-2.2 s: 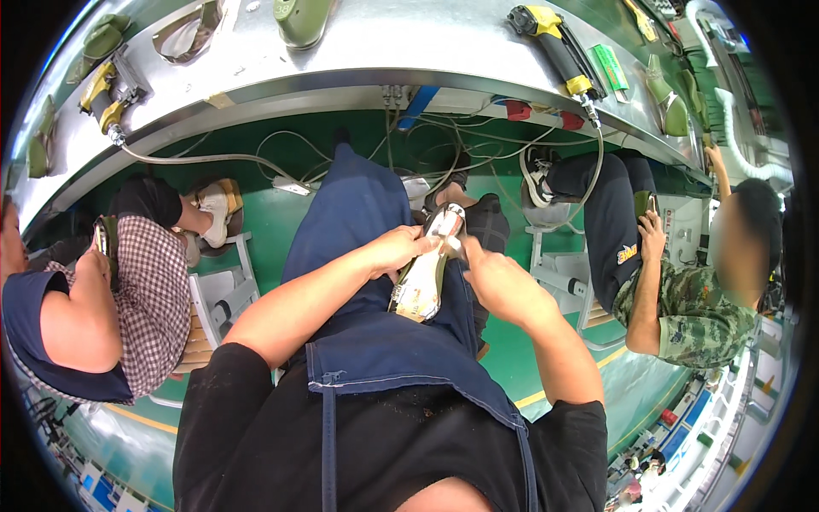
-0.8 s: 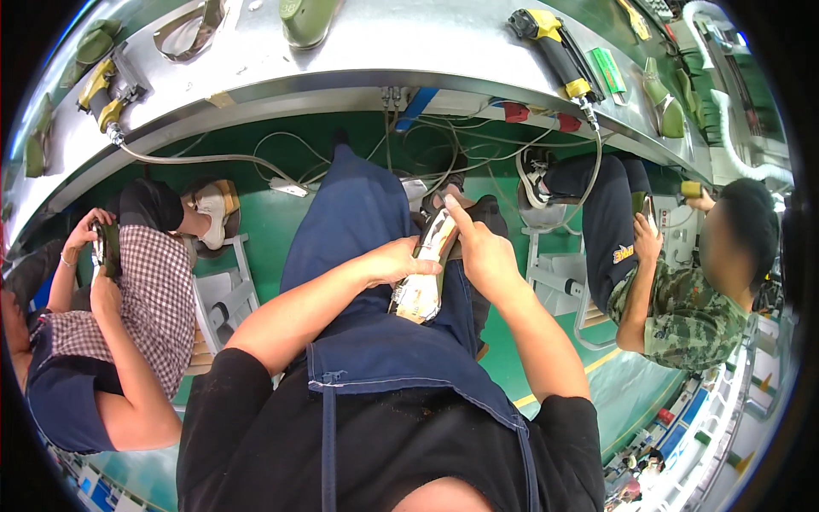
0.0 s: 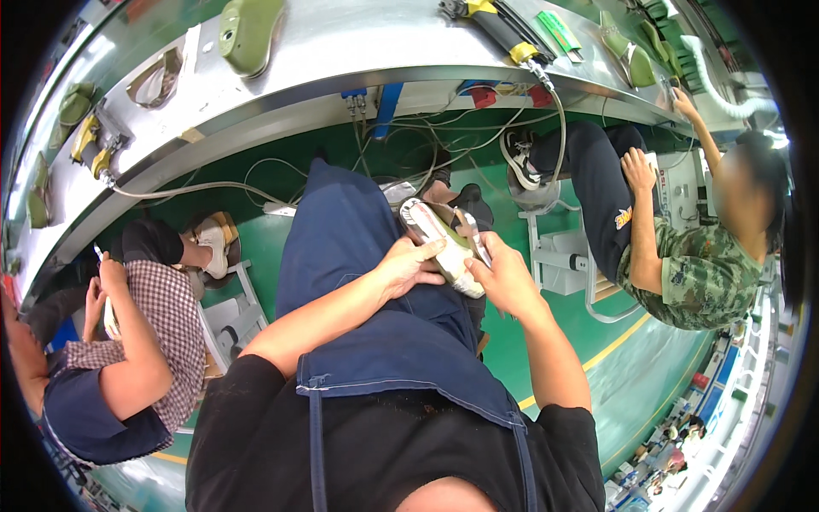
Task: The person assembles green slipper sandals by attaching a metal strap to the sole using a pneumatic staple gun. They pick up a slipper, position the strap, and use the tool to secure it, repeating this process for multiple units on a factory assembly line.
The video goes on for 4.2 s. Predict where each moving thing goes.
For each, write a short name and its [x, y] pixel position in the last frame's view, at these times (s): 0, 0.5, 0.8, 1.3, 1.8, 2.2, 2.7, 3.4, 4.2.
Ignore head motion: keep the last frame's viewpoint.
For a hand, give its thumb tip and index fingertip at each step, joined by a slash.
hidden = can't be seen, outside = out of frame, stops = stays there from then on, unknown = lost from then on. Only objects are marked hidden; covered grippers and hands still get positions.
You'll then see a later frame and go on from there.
green shoe last with sandal: [444, 248] [461, 213] [464, 211] [468, 215] [469, 216] [468, 216] [468, 219] [467, 212] [464, 204]
metal lasting pliers: [475, 241] [465, 253] [455, 256] [456, 258] [462, 261] [456, 266] [451, 263] [517, 242] [503, 29]
left hand: [442, 239]/[446, 238] [429, 246]/[422, 199] [430, 248]/[426, 201] [430, 246]/[437, 201] [427, 247]/[437, 202] [428, 245]/[437, 201] [428, 243]/[441, 203] [435, 245]/[450, 218] [440, 244]/[453, 217]
right hand: [470, 262]/[477, 243] [464, 252]/[452, 237] [447, 249]/[439, 247] [453, 259]/[451, 256] [456, 254]/[457, 264] [456, 251]/[451, 261] [449, 254]/[443, 265] [511, 241]/[505, 238] [498, 52]/[516, 36]

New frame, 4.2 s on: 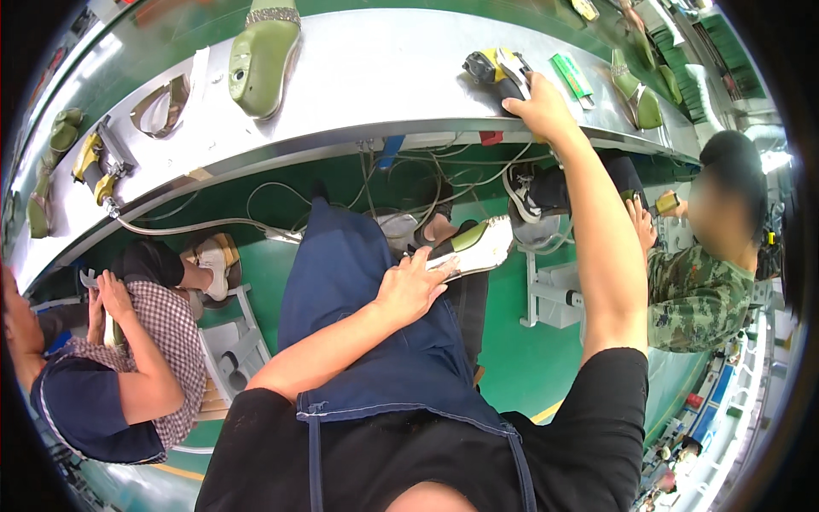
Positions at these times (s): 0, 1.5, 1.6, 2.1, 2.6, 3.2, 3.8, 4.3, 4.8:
green shoe last with sandal: [466, 251] [463, 254] [463, 252] [473, 266] [440, 172] [352, 78] [347, 52] stops
metal lasting pliers: [514, 74] hidden hidden hidden hidden [424, 61] [458, 79] stops
yellow and black pneumatic staple gun: [502, 77] [504, 299] [502, 300] [566, 269] [576, 101] [501, 66] stops
metallic bronze sandal strap: [160, 106] [160, 106] [160, 106] [160, 106] [160, 106] [160, 106] [160, 106] [165, 109] [232, 73]
left hand: [441, 289]/[454, 263] [433, 287]/[431, 246] [432, 288]/[431, 248] [446, 271]/[460, 244] [422, 177]/[451, 168] [318, 69]/[370, 61] [273, 131]/[229, 107] [164, 123]/[162, 123] [193, 108]/[208, 101]
right hand: [508, 99]/[526, 80] [494, 318]/[503, 314] [493, 319]/[502, 313] [550, 288]/[558, 273] [565, 120]/[585, 95] [429, 66]/[432, 45] [382, 83]/[401, 54] [393, 84]/[424, 49] [262, 74]/[270, 47]

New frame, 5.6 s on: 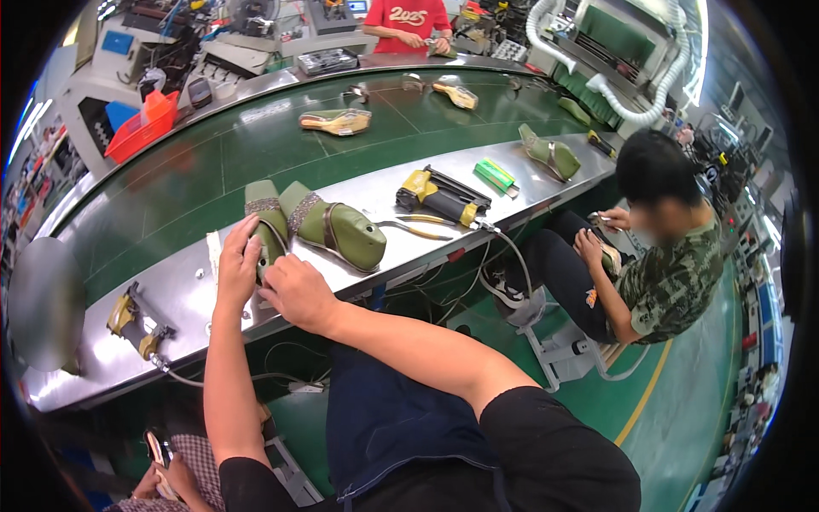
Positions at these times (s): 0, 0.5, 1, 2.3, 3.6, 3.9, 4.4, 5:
green shoe last with sandal: [266, 228] [264, 228] [363, 340] [434, 406] stops
metallic bronze sandal strap: [266, 238] [264, 233] [378, 364] [419, 379] [434, 357] stops
left hand: [256, 239]/[257, 218] [257, 242]/[254, 219] [353, 363]/[357, 308] [444, 392]/[436, 395] [430, 365]/[425, 351] [430, 357]/[427, 352] stops
right hand: [267, 295]/[272, 283] [261, 279]/[284, 230] [404, 348]/[378, 337] [435, 366]/[435, 370] [445, 360]/[442, 351] [445, 361]/[442, 352] [444, 353]/[443, 352] [441, 355]/[444, 353]

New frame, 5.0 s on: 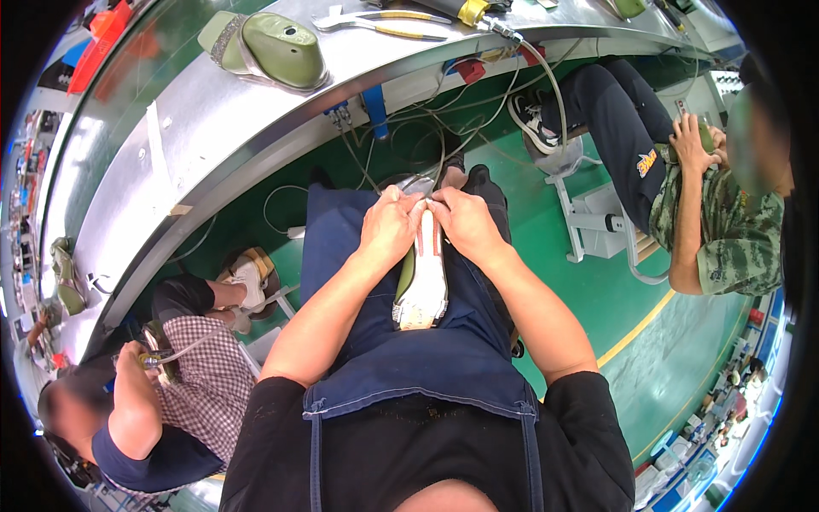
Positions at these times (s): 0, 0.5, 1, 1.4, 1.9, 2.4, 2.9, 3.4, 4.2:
metal lasting pliers: [379, 23] [379, 23] [379, 23] [379, 23] [379, 23] [379, 23] [379, 23] [422, 87] [477, 267]
metallic bronze sandal strap: [426, 201] [426, 201] [404, 242] [403, 244] [406, 247] stops
left hand: [421, 204]/[418, 197] [423, 210]/[419, 201] [435, 275]/[419, 250] [438, 278]/[427, 251] [434, 274]/[414, 260] stops
right hand: [433, 204]/[438, 201] [431, 206]/[440, 204] [418, 252]/[419, 255] [415, 255]/[410, 258] [417, 261]/[413, 261] [418, 261]/[425, 270] [372, 50]/[380, 7] [425, 108]/[435, 82] [491, 280]/[491, 272]

